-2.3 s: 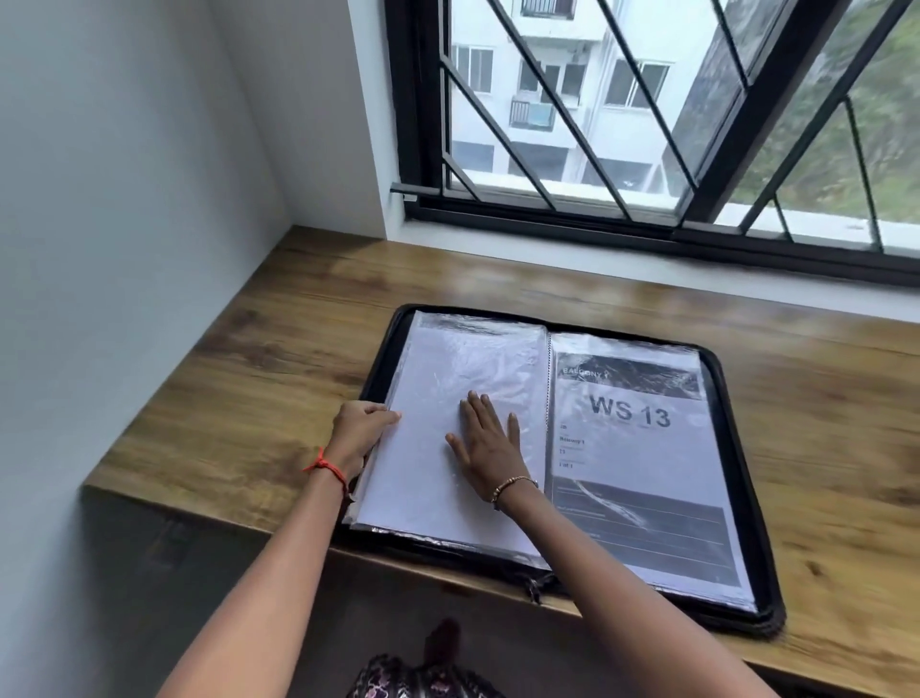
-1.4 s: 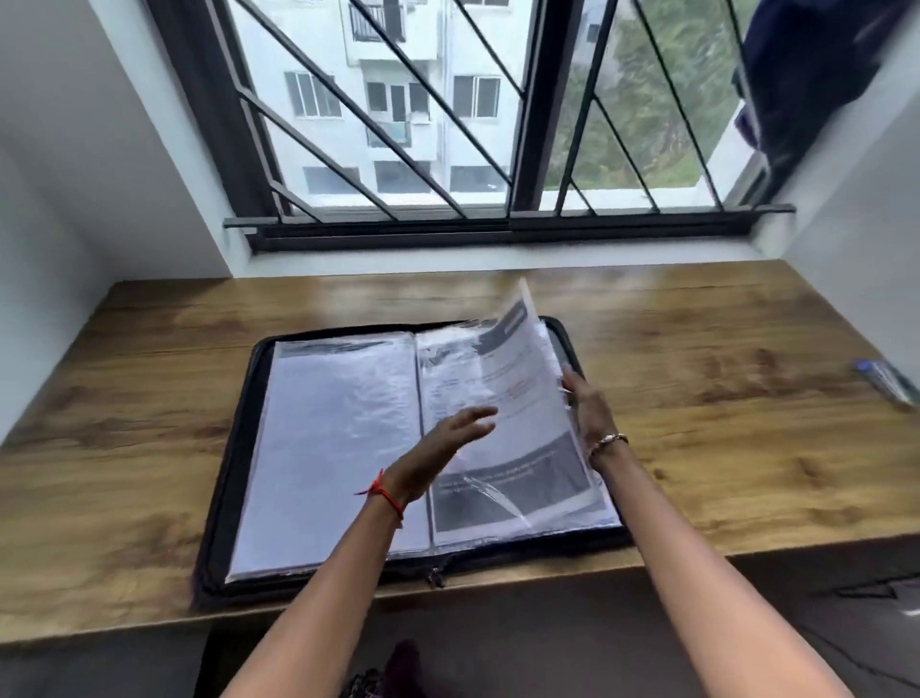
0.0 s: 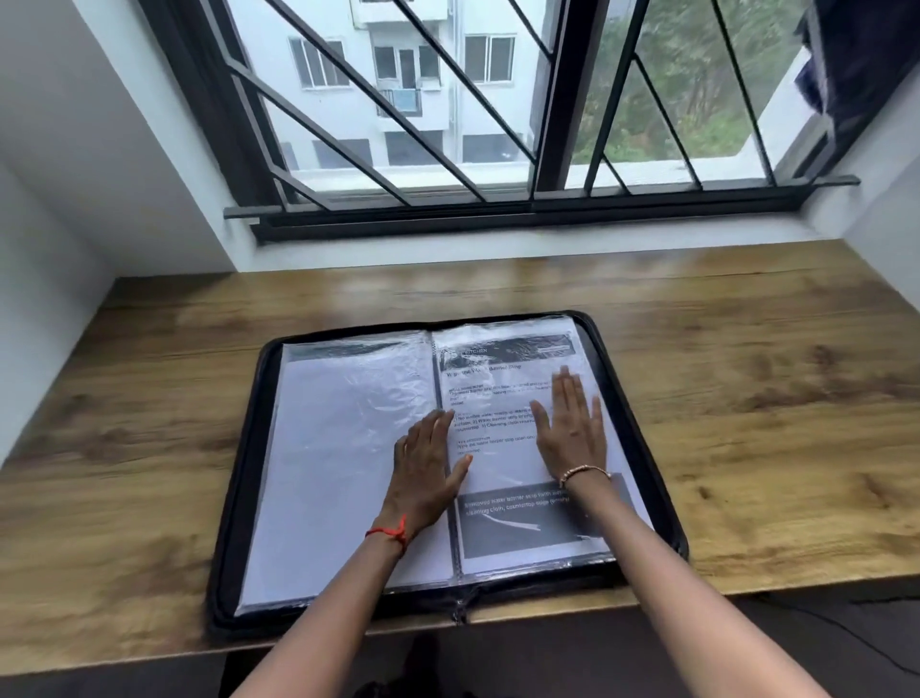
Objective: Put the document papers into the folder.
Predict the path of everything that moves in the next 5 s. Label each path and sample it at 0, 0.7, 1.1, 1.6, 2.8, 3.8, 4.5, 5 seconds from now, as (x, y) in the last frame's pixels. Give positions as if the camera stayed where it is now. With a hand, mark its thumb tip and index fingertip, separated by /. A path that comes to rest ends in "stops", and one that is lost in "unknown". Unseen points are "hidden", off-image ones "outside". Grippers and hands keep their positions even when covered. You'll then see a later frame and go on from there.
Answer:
plastic sleeve with thin-striped document: (352, 461) (352, 461) (352, 461) (352, 461) (360, 462) (528, 435) (530, 443) (530, 443)
left hand: (467, 451)/(450, 405) (455, 435)/(441, 399) (395, 409)/(385, 392) (282, 446)/(269, 448) (258, 467)/(275, 470) (492, 426)/(504, 406) (460, 447)/(446, 401) (470, 454)/(454, 410)
right hand: (533, 400)/(561, 368) (516, 358)/(537, 330) (501, 332)/(534, 309) (333, 447)/(356, 405) (357, 441)/(358, 413) (578, 452)/(572, 472) (467, 384)/(471, 351) (483, 375)/(492, 342)

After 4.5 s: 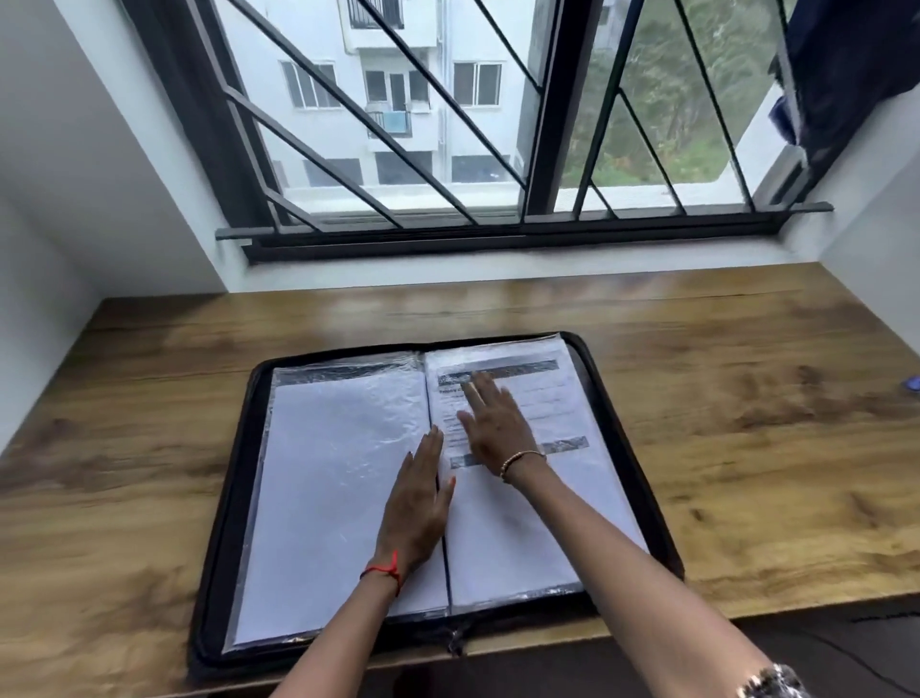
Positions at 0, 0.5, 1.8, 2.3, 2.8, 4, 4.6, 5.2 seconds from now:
plastic sleeve with dark-banded document: (342, 489) (342, 489) (342, 489) (342, 489) (353, 490) (531, 472) (531, 465) (531, 465)
left hand: (455, 472)/(441, 424) (464, 479)/(449, 433) (440, 484)/(422, 443) (283, 515)/(242, 509) (263, 514)/(266, 509) (452, 525)/(452, 485) (466, 556)/(448, 489) (455, 538)/(439, 486)
right hand: (462, 407)/(465, 373) (477, 397)/(486, 364) (573, 501)/(586, 447) (507, 449)/(530, 422) (443, 473)/(458, 461) (651, 505)/(644, 481) (587, 461)/(579, 451) (452, 552)/(450, 527)

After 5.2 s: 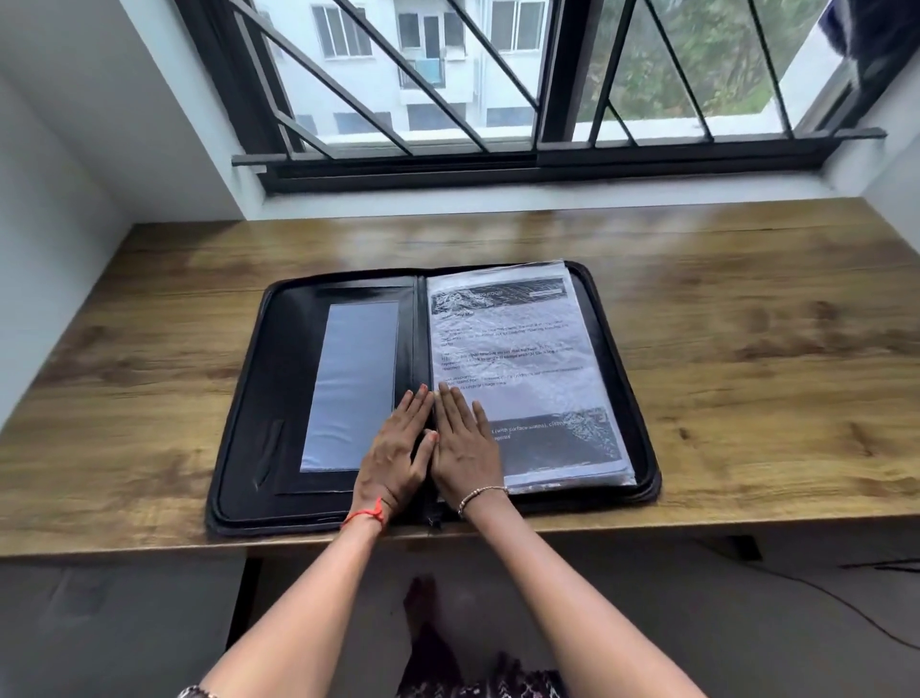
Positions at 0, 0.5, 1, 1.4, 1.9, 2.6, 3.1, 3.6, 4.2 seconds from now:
left hand: (437, 431)/(426, 389) (450, 440)/(429, 389) (449, 444)/(430, 395) (447, 439)/(434, 390) (420, 390)/(409, 358) (442, 399)/(429, 358) (439, 398)/(425, 355) stops
right hand: (435, 446)/(438, 430) (521, 431)/(540, 382) (555, 420)/(589, 379) (543, 367)/(585, 335) (422, 358)/(430, 323) (518, 339)/(535, 309) (544, 307)/(578, 283) (410, 317)/(425, 286) (468, 304)/(488, 276)

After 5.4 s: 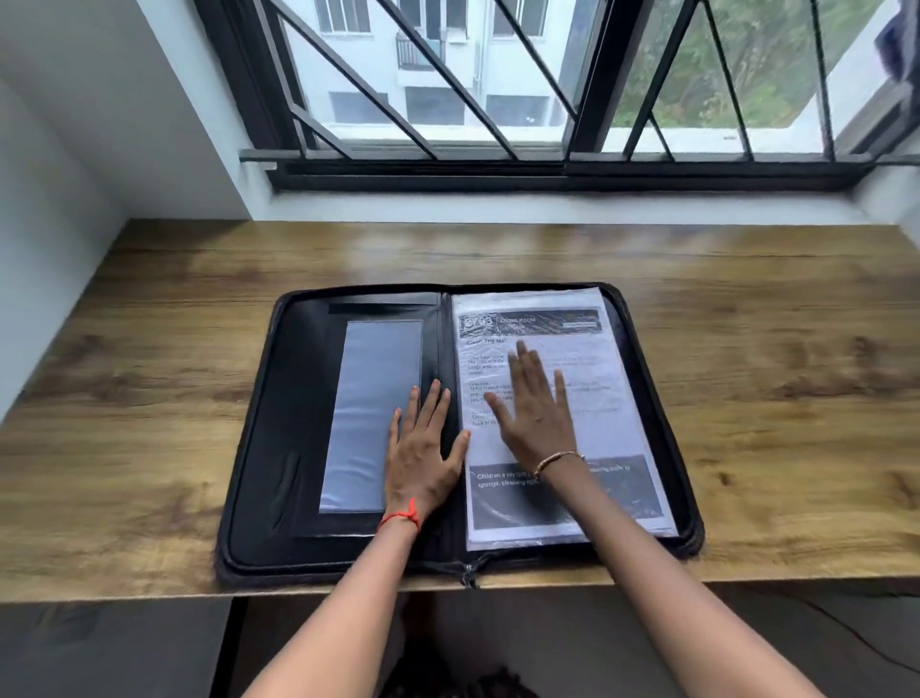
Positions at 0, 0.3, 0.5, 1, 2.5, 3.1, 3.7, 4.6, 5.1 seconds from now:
black zippered document folder: (454, 425) (454, 425) (454, 425) (454, 425) (565, 405) (565, 415) (576, 414) stops
left hand: (468, 427)/(447, 384) (390, 437)/(392, 419) (318, 467)/(305, 446) (265, 479)/(234, 476) (557, 399)/(587, 382) (581, 490)/(561, 421) (584, 522)/(555, 431) (583, 525)/(553, 435) (566, 490)/(547, 433)
right hand: (492, 394)/(514, 347) (415, 460)/(421, 404) (385, 468)/(389, 418) (379, 489)/(383, 435) (726, 377)/(714, 327) (652, 461)/(672, 429) (611, 466)/(644, 415) (606, 466)/(642, 419) (607, 468)/(625, 438)

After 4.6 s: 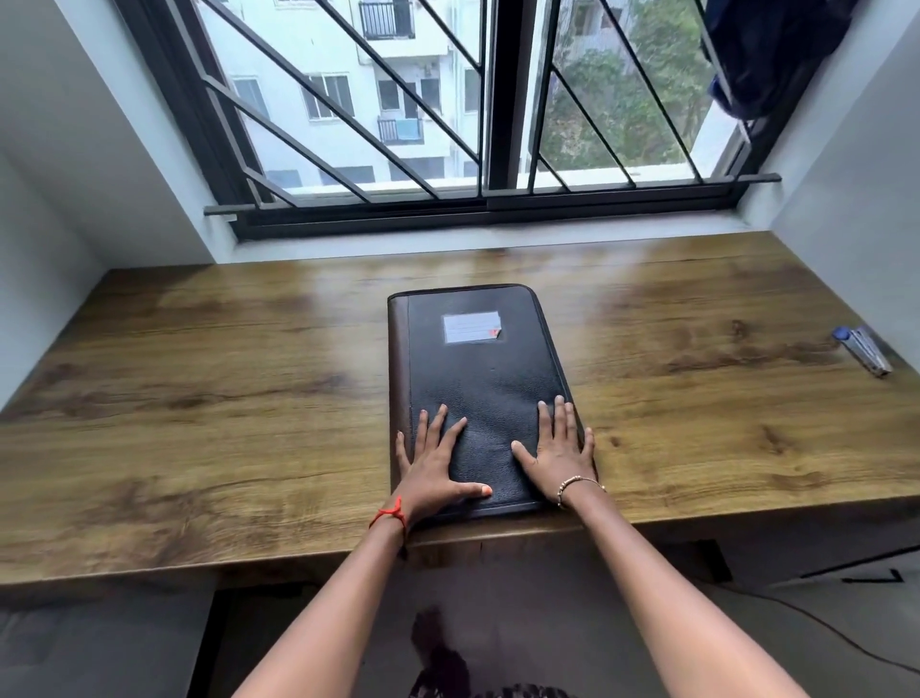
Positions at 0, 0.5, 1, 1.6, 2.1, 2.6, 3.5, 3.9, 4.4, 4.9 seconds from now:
left hand: (490, 491)/(465, 416) (468, 456)/(458, 414) (441, 454)/(441, 415) (445, 456)/(442, 418) (445, 458)/(439, 418) (446, 458)/(438, 419) (451, 453)/(443, 429) (448, 433)/(439, 425) (454, 389)/(445, 375) (459, 366)/(451, 352)
right hand: (513, 439)/(544, 398) (511, 440)/(529, 415) (424, 536)/(420, 547) (420, 531)/(418, 533) (463, 520)/(472, 520) (521, 507)/(536, 511) (586, 491)/(575, 487) (593, 449)/(589, 448) (572, 401)/(568, 399) (560, 372)/(550, 367)

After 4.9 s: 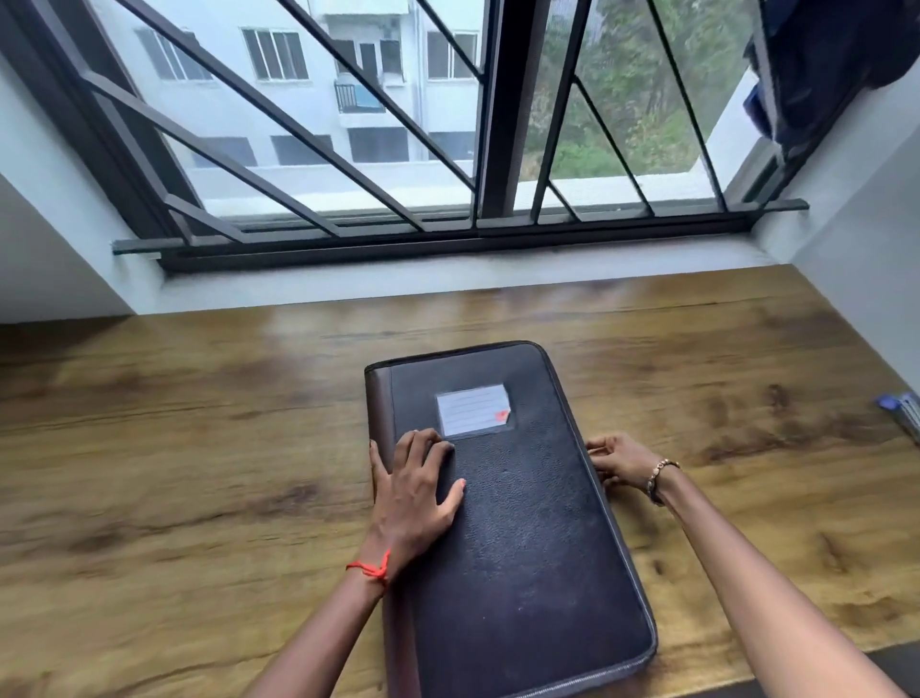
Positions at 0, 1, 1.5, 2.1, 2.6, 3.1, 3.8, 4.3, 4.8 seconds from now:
left hand: (462, 481)/(450, 453) (462, 432)/(450, 405) (453, 435)/(448, 401) (455, 433)/(447, 400) (455, 435)/(448, 401) (455, 434)/(449, 401) (456, 440)/(450, 412) (442, 511)/(411, 458) (450, 537)/(397, 477)
right hand: (581, 468)/(568, 461) (550, 388)/(536, 383) (532, 360)/(527, 365) (472, 354)/(458, 365) (437, 358)/(428, 369) (392, 366)/(382, 372) (398, 360)/(389, 353) (467, 475)/(477, 431) (508, 522)/(522, 465)

